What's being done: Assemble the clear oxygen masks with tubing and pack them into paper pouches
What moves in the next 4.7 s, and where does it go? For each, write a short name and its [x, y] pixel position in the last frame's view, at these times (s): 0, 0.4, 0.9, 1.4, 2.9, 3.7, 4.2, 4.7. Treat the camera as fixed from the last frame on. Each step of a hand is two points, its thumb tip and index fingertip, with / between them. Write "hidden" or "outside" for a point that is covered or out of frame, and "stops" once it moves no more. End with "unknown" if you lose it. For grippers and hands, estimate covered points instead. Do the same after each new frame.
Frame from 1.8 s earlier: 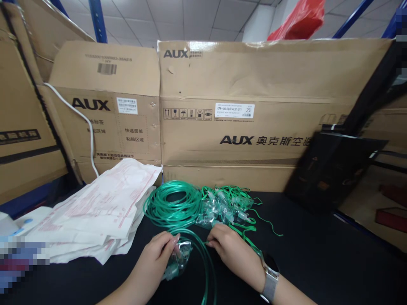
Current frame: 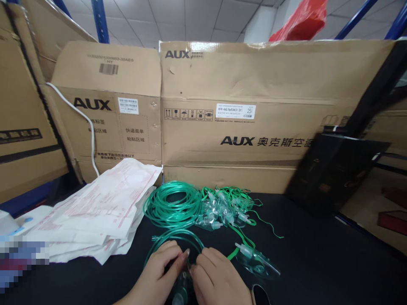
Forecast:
clear oxygen mask: [183, 286] [183, 287] [182, 288] [183, 275] [187, 278] [180, 282] [181, 271] [184, 255]
green elastic strap: [237, 244] [237, 244] [238, 245] [238, 244] [238, 244] [238, 244] [238, 243] [242, 237]
left hand: [188, 250]/[178, 272] [185, 255]/[177, 278] [185, 257]/[178, 277] [185, 245]/[177, 267] [186, 251]/[173, 275] [186, 246]/[184, 269] [182, 240]/[183, 247] unknown
right hand: [196, 268]/[192, 276] [196, 267]/[192, 276] [192, 274]/[190, 277] [200, 261]/[188, 257] [195, 251]/[193, 252] [191, 264]/[197, 278] [197, 256]/[196, 266] [204, 257]/[197, 258]

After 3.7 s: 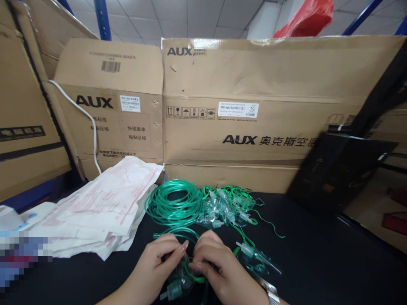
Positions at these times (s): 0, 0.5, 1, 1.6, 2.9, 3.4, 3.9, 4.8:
clear oxygen mask: [181, 280] [182, 268] [185, 253] [185, 235] [185, 238] [156, 202] stops
green elastic strap: [239, 243] [239, 242] [244, 236] [223, 242] [221, 236] [207, 204] [212, 208] [212, 211]
left hand: [188, 244]/[185, 266] [183, 238]/[184, 245] unknown
right hand: [192, 261]/[198, 275] [198, 254]/[197, 264] [205, 255]/[198, 256] [233, 211]/[242, 220] [236, 201]/[226, 203] [262, 192]/[264, 189] [270, 198]/[275, 194] [272, 194]/[274, 189]

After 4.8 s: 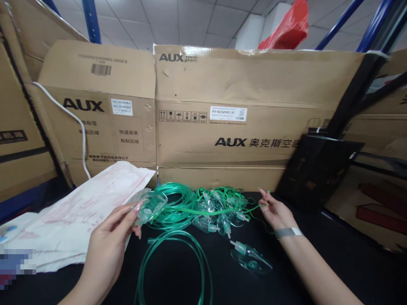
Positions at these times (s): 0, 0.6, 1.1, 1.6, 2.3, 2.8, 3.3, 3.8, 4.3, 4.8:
clear oxygen mask: [149, 206] [186, 256] [186, 256] [183, 250] [185, 260] [186, 260] [186, 262] [186, 259] [186, 260] [183, 257]
green elastic strap: [207, 213] [196, 248] [196, 245] [208, 235] [210, 235] stops
left hand: [143, 210]/[143, 205] [181, 249]/[187, 241] [180, 247]/[187, 240] [178, 244]/[184, 236] [180, 255]/[190, 246] [179, 255]/[191, 246] [177, 255]/[184, 257] [177, 257]/[182, 264] [177, 258]/[182, 265] [175, 251]/[179, 257]
right hand: [262, 193]/[263, 188] [196, 242]/[193, 250] [195, 246]/[198, 257] [196, 245]/[191, 254] [192, 258]/[184, 270] [195, 256]/[188, 269] [196, 259]/[190, 271] [196, 257]/[191, 271] [195, 260]/[189, 271] [191, 255]/[190, 256]

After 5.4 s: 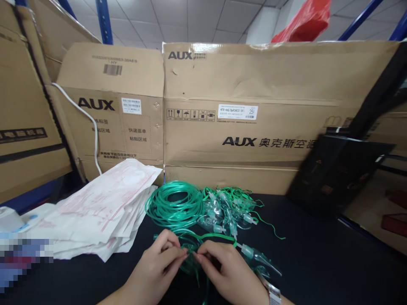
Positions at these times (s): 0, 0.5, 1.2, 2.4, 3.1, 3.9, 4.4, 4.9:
clear oxygen mask: [190, 258] [196, 277] [196, 282] [193, 251] [195, 236] [180, 250] [173, 253] [186, 268]
green elastic strap: [218, 236] [217, 236] [214, 238] [205, 277] [210, 282] [201, 266] [203, 260] [204, 282]
left hand: [182, 252]/[185, 260] [189, 275]/[193, 277] [189, 279]/[191, 279] [175, 244]/[184, 247] [177, 241]/[176, 228] [171, 223]/[175, 234] [169, 226]/[173, 219] [187, 239]/[183, 259]
right hand: [199, 253]/[199, 263] [193, 264]/[204, 274] [194, 272]/[201, 290] [213, 232]/[213, 247] [210, 230]/[204, 238] [215, 243]/[204, 223] [211, 233]/[207, 246] [194, 256]/[191, 260]

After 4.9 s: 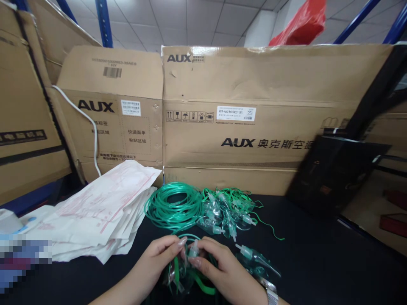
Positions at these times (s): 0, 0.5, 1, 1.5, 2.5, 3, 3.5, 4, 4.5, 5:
clear oxygen mask: [184, 269] [189, 277] [192, 265] [194, 246] [186, 257] [179, 257] [178, 247] [179, 250] [184, 254] [183, 261]
green elastic strap: [202, 284] [202, 291] [203, 289] [204, 269] [196, 262] [192, 265] [195, 247] [194, 247] [193, 251] [192, 268]
left hand: [186, 241]/[182, 260] [189, 250]/[186, 270] [187, 242]/[178, 261] [179, 228]/[170, 247] [177, 237]/[179, 241] [170, 232]/[177, 229] [171, 230]/[178, 224] [173, 234]/[177, 231] [182, 243]/[185, 242] [187, 254]/[185, 253]
right hand: [193, 258]/[190, 261] [195, 248]/[210, 265] [200, 242]/[213, 264] [206, 233]/[216, 258] [207, 232]/[209, 258] [200, 241]/[193, 241] [224, 211]/[220, 207] [212, 227]/[206, 230] [197, 255]/[204, 257] [188, 279]/[200, 278]

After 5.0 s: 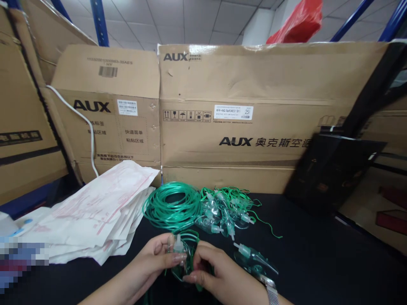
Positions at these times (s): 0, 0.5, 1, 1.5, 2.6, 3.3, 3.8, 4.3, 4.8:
clear oxygen mask: [181, 261] [190, 266] [189, 253] [179, 231] [199, 251] [187, 248] [183, 236] [184, 248] [184, 245]
green elastic strap: [190, 268] [182, 277] [178, 267] [179, 248] [200, 256] [193, 259] [188, 259] [181, 278] [190, 262]
left hand: [184, 254]/[183, 253] [189, 262]/[189, 263] [180, 240]/[191, 250] [170, 231]/[184, 227] [192, 265]/[190, 243] [184, 239]/[180, 259] [177, 229]/[177, 245] [186, 249]/[186, 260] [182, 236]/[175, 257]
right hand: [186, 278]/[198, 277] [196, 248]/[206, 255] [202, 239]/[201, 240] [197, 251]/[194, 252] [184, 282]/[193, 286] [186, 267]/[201, 278] [189, 260]/[200, 275] [184, 269]/[183, 270] [187, 262]/[188, 285]

